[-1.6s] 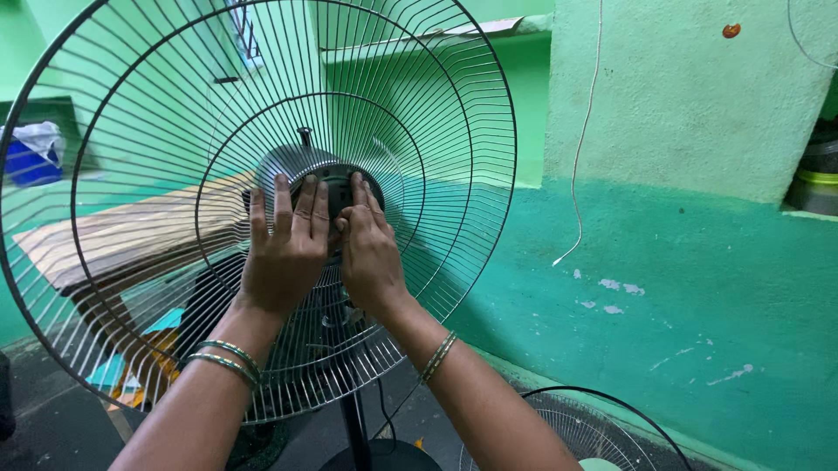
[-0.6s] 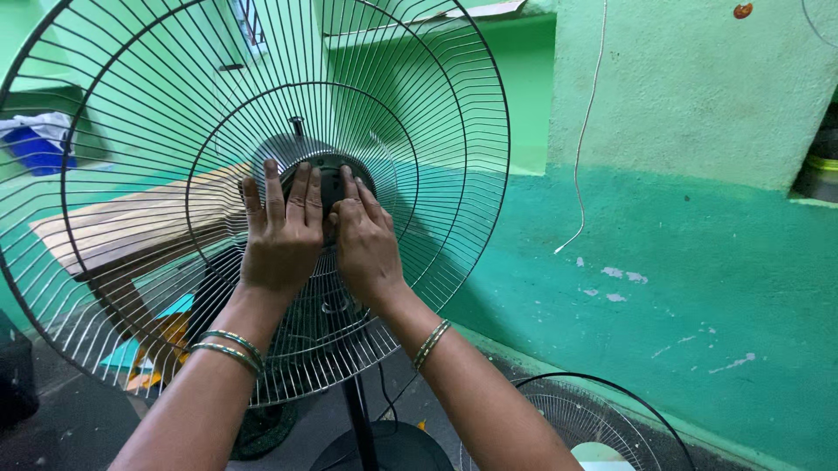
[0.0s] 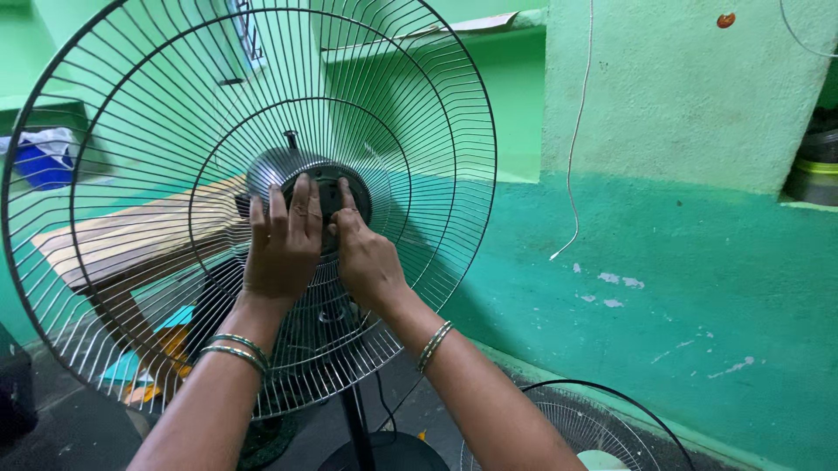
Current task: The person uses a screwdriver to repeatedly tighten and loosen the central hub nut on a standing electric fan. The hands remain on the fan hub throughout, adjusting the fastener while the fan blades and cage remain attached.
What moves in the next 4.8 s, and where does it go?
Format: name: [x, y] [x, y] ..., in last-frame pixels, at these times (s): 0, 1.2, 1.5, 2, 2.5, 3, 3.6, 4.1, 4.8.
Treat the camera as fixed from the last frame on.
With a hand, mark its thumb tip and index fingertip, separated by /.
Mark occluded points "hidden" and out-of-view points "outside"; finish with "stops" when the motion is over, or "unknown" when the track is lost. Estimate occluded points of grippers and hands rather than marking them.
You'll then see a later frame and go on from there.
left hand: [317, 217]/[308, 183] [317, 207]/[309, 177] [320, 208]/[313, 180] [318, 220]/[311, 182] [324, 217]/[312, 183] [330, 220]/[313, 186] [328, 214]/[315, 185] [330, 219]/[313, 180] [306, 242]/[321, 184]
right hand: [343, 229]/[343, 215] [342, 235]/[341, 199] [344, 237]/[342, 203] [338, 246]/[343, 203] [339, 244]/[348, 193] [339, 242]/[348, 193] [343, 231]/[347, 192] [341, 238]/[350, 191] [340, 239]/[346, 190]

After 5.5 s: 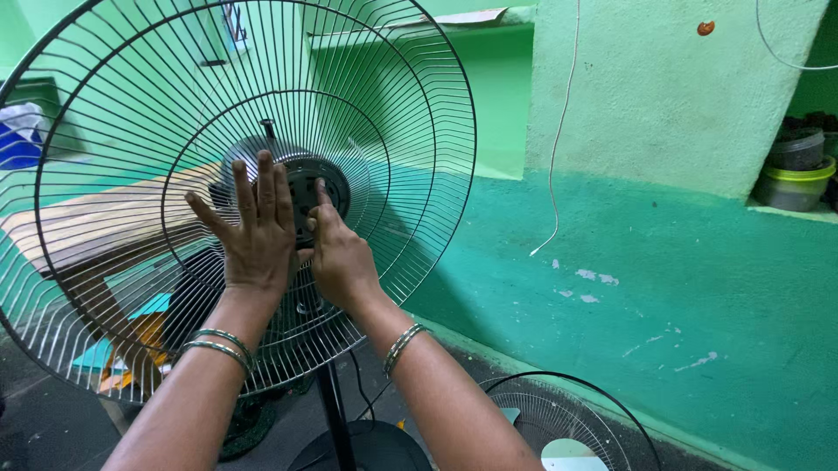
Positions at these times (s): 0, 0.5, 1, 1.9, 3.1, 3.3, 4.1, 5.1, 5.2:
left hand: [327, 244]/[276, 172] [312, 214]/[268, 171] [312, 205]/[273, 162] [275, 205]/[275, 165] [314, 225]/[320, 201] [322, 228]/[313, 220] [339, 237]/[310, 214] stops
right hand: [312, 233]/[324, 183] [308, 238]/[322, 185] [314, 226]/[322, 193] [471, 163]/[472, 163] [448, 93]/[473, 106] [442, 77]/[469, 91] [426, 99]/[454, 86] [304, 160]/[328, 148] [312, 159]/[332, 150]

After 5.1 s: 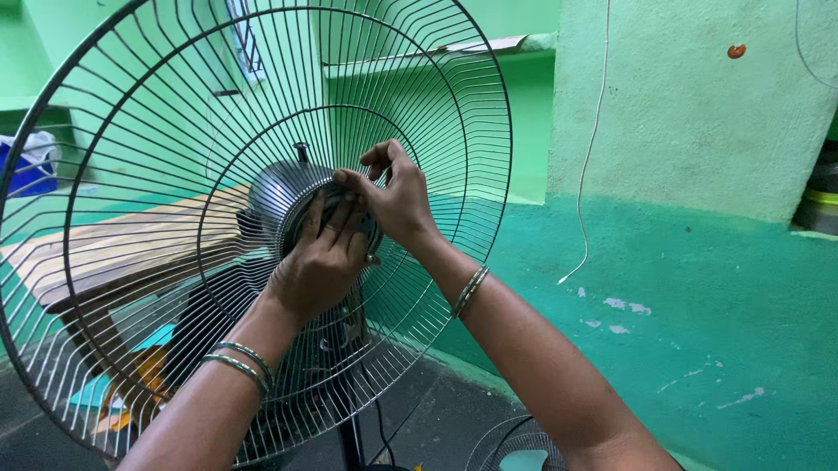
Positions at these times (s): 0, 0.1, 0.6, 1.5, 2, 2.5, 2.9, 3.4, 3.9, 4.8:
left hand: [375, 258]/[347, 227] [376, 257]/[348, 225] [376, 257]/[351, 227] [359, 239]/[352, 212] [355, 237]/[350, 212] [354, 239]/[351, 212] [360, 241]/[357, 210] [355, 242]/[349, 210] [359, 240]/[352, 207] [351, 240]/[344, 213]
right hand: [343, 175]/[366, 163] [350, 175]/[369, 166] [402, 197]/[390, 195] [345, 198]/[341, 188] [345, 197]/[343, 185] [341, 197]/[340, 184] [334, 193]/[348, 193] [340, 202]/[340, 189] [330, 191]/[348, 197] [333, 198]/[333, 186]

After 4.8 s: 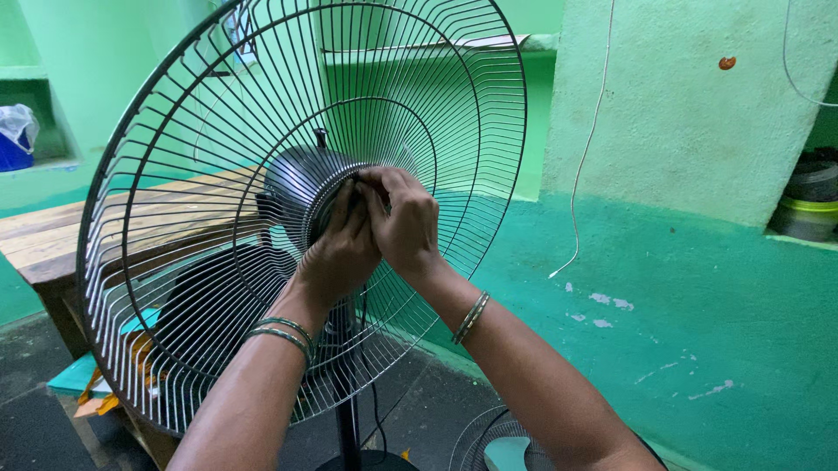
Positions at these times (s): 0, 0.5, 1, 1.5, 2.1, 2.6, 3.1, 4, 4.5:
right hand: [366, 184]/[366, 172] [363, 190]/[373, 181] [360, 189]/[374, 179] [364, 190]/[377, 184] [363, 177]/[374, 180] [366, 179]/[376, 182] [365, 187]/[373, 182] [383, 211]/[383, 203] [381, 213]/[379, 191]

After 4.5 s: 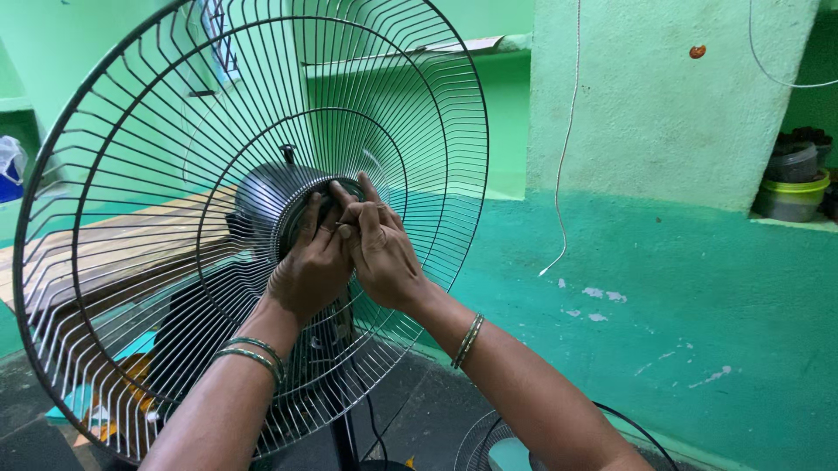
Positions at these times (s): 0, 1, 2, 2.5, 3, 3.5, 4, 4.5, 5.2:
small dark screw: hidden hidden hidden [348, 199] [340, 185] [344, 165] [344, 164] [344, 164] [345, 204]
left hand: [347, 237]/[351, 203] [352, 236]/[349, 212] [348, 239]/[349, 210] [345, 235]/[349, 207] [349, 239]/[350, 209] [339, 239]/[338, 218] [339, 233]/[338, 210] [340, 230]/[338, 215] [336, 223]/[335, 212]
right hand: [347, 226]/[344, 204] [354, 220]/[347, 190] [361, 216]/[355, 201] [361, 195]/[353, 183] [354, 184]/[350, 175] [353, 166]/[352, 160] [355, 164]/[355, 160] [353, 165]/[352, 158] [357, 207]/[359, 202]

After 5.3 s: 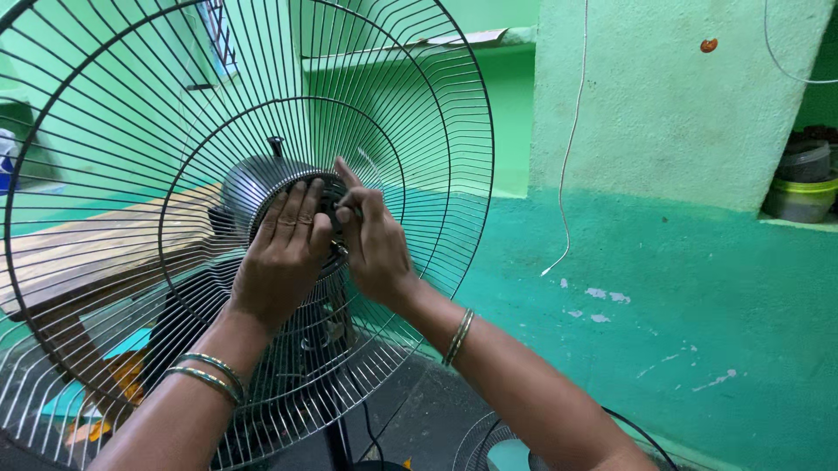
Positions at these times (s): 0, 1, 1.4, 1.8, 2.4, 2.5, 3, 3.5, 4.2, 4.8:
small dark screw: [335, 207] [329, 255] stops
left hand: [317, 223]/[315, 216] [311, 297]/[346, 218] [337, 265]/[337, 197] [331, 251]/[333, 194] [327, 249]/[302, 197] [326, 248]/[300, 196] [315, 225]/[299, 190] [318, 234]/[299, 183] [318, 232]/[298, 184] [337, 252]/[325, 197]
right hand: [347, 207]/[349, 203] [333, 256]/[330, 249] [331, 261]/[325, 254] [325, 264]/[323, 254] [329, 264]/[328, 253] [327, 264]/[328, 252] [328, 264]/[328, 249] [327, 258]/[330, 244] [331, 258]/[333, 248] [333, 260]/[334, 251]

